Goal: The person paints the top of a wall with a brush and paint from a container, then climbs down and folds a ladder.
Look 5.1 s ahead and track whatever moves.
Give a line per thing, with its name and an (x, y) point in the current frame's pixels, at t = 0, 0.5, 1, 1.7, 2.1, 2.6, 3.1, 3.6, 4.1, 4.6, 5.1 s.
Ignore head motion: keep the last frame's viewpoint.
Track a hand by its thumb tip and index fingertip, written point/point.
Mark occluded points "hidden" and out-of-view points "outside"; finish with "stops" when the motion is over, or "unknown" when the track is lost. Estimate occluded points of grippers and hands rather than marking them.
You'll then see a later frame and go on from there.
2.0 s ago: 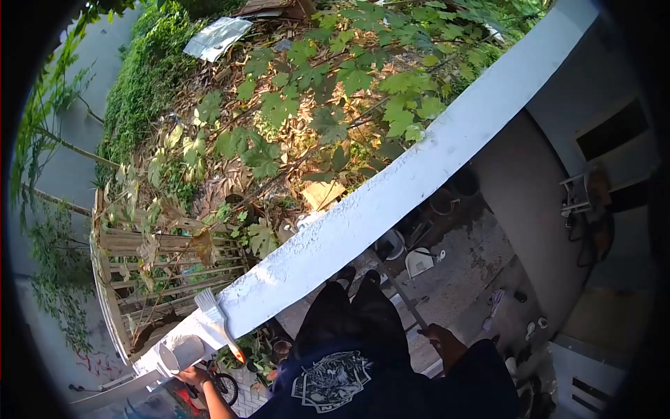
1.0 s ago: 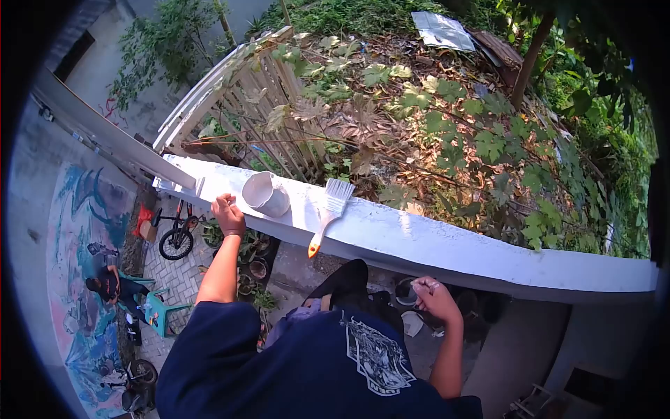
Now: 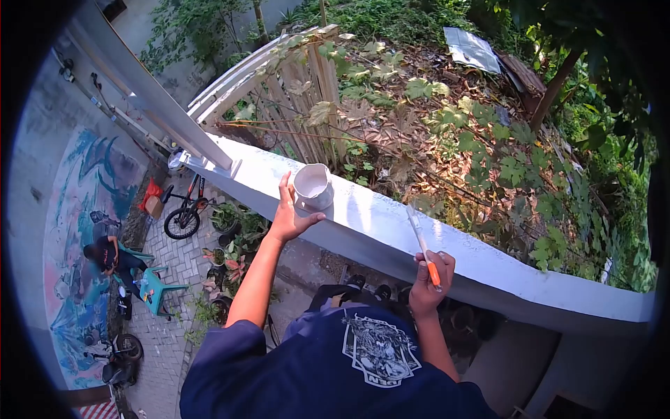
paintbrush with orange-tipped handle: (423, 246) (473, 281) (500, 269) (461, 317) (451, 302) (451, 303) (453, 302) (448, 302) (445, 298) (446, 299) (474, 288)
small gray paint container: (313, 188) (316, 192) (395, 247) (418, 284) (417, 286) (417, 285) (415, 284) (412, 281) (411, 280) (411, 281) (411, 274)
left hand: (322, 214)/(287, 173) (337, 206)/(312, 185) (405, 272)/(396, 223) (414, 307)/(427, 259) (414, 310)/(430, 262) (416, 311)/(433, 265) (415, 312)/(431, 265) (411, 311)/(428, 264) (413, 309)/(427, 262) (412, 309)/(427, 262) (416, 301)/(419, 252)
right hand: (419, 261)/(425, 251) (494, 296)/(492, 287) (532, 306)/(529, 282) (473, 345)/(471, 327) (465, 325)/(462, 307) (466, 325)/(460, 305) (464, 321)/(461, 302) (458, 322)/(457, 298) (455, 316)/(452, 295) (454, 318)/(453, 296) (493, 304)/(493, 286)

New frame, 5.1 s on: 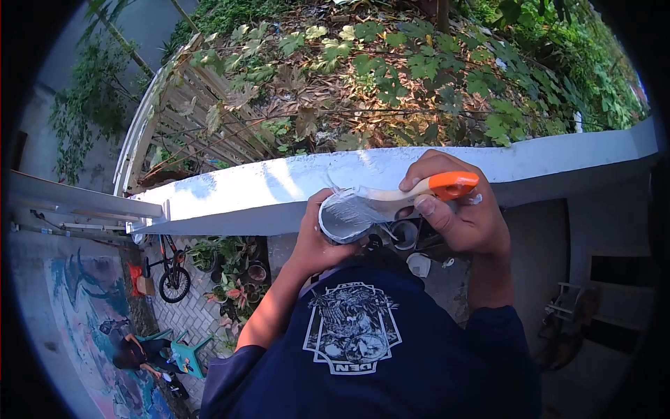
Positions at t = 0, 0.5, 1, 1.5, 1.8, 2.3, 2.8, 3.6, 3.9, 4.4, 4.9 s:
paintbrush with orange-tipped handle: (396, 199) (437, 165) (388, 149) (327, 136) (323, 133) (315, 122) (453, 137) (438, 137) (307, 141) (477, 139) (411, 141)
small gray paint container: (345, 217) (301, 198) (257, 176) stops
left hand: (364, 242)/(338, 191) (325, 215)/(291, 182) (280, 184)/(247, 171) (283, 186)/(244, 171) (284, 186)/(243, 171) (284, 186)/(242, 171) (284, 186)/(242, 170) (284, 187)/(243, 171) (283, 186)/(243, 170) (284, 189)/(250, 171) (282, 189)/(253, 171)
right hand: (421, 207)/(410, 185) (471, 158)/(462, 153) (400, 137)/(400, 134) (328, 126)/(333, 120) (321, 126)/(326, 120) (313, 119)/(321, 115) (446, 135)/(451, 132) (434, 128)/(438, 127) (315, 135)/(318, 131) (472, 133)/(474, 129) (419, 138)/(421, 134)

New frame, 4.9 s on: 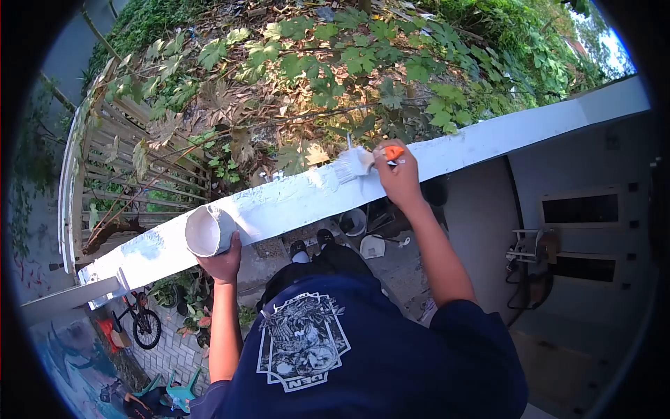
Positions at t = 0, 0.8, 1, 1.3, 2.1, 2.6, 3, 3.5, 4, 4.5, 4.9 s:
paintbrush with orange-tipped handle: (367, 159) (377, 140) (369, 148) (370, 148) (393, 142) (304, 177) (418, 152) (358, 188) (472, 143) (479, 140) (474, 135)
left hand: (236, 234)/(201, 222) (237, 233)/(201, 223) (238, 232)/(201, 222) (238, 232)/(199, 223) (238, 232)/(197, 224) (237, 231)/(199, 221) (235, 232)/(201, 222) (233, 231)/(200, 223) (231, 231)/(202, 224) (224, 232)/(204, 228) (219, 231)/(202, 228)
right hand: (376, 155)/(378, 151) (382, 132)/(384, 130) (374, 134)/(378, 130) (376, 132)/(379, 130) (404, 129)/(404, 126) (308, 175)/(309, 170) (425, 145)/(427, 139) (365, 186)/(365, 181) (468, 141)/(471, 136) (481, 140)/(480, 137) (480, 129)/(481, 126)

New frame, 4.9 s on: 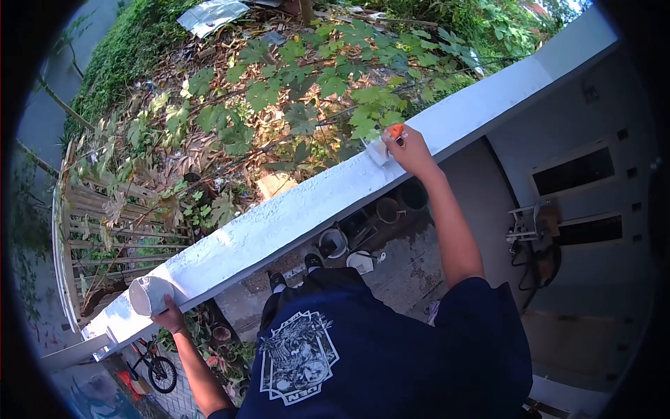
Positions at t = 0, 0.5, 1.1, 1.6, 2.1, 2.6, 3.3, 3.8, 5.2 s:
paintbrush with orange-tipped handle: (384, 144) (373, 136) (320, 174) (324, 201) (232, 284) (333, 214) (387, 171) (341, 197) (464, 139)
right hand: (390, 133)/(392, 129) (376, 124)/(380, 122) (315, 178)/(320, 171) (331, 186)/(333, 183) (243, 273)/(245, 267) (337, 212)/(339, 204) (386, 176)/(388, 168) (350, 184)/(352, 181) (462, 144)/(464, 138)

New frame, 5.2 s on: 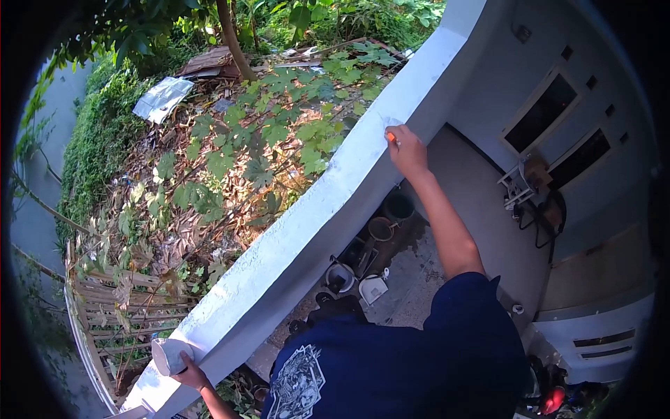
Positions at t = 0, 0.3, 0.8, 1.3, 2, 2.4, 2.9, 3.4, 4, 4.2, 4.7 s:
paintbrush with orange-tipped handle: (390, 132) (354, 204) (329, 219) (207, 329) (233, 284) (188, 343) (154, 382) outside outside outside outside
small gray paint container: (171, 356) (185, 343) (249, 347) (239, 413) outside outside outside (215, 398) (218, 403) (220, 405) (220, 410)
left hand: (180, 351)/(167, 357) (197, 342)/(180, 340) (273, 353)/(236, 337) (262, 407)/(222, 403) outside outside (234, 417)/outside (237, 403)/(202, 392) (241, 406)/(198, 399) (244, 407)/(199, 399) (245, 410)/(198, 404)
right hand: (390, 137)/(390, 131) (363, 197)/(363, 194) (333, 212)/(333, 208) (203, 323)/(205, 321) (227, 277)/(228, 272) (183, 340)/(182, 336) (146, 370)/(141, 362) outside outside outside outside

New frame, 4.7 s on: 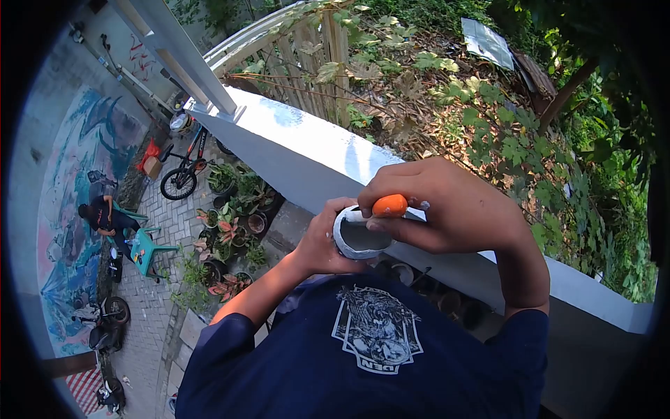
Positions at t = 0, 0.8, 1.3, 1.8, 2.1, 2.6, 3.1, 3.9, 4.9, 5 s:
paintbrush with orange-tipped handle: (370, 213) (442, 180) (398, 122) (274, 108) (234, 104) (258, 113) (341, 143) (416, 175) (271, 106) (272, 113)
small gray paint container: (362, 234) (365, 223) (339, 218) (283, 232) (257, 239) (253, 241) (274, 233) (293, 231) (265, 241) (264, 240)
left hand: (372, 264)/(361, 203) (374, 255)/(358, 196) (351, 247)/(325, 197) (301, 256)/(266, 214) (278, 260)/(239, 224) (276, 260)/(237, 226) (300, 256)/(265, 212) (316, 257)/(293, 218) (288, 263)/(261, 230) (286, 261)/(259, 227)
right hand: (386, 229)/(371, 212) (479, 187)/(474, 159) (427, 102)/(424, 94) (270, 99)/(278, 96) (228, 98)/(234, 94) (253, 106)/(259, 101) (338, 142)/(346, 140) (416, 170)/(420, 168) (264, 97)/(269, 94) (268, 105)/(273, 102)

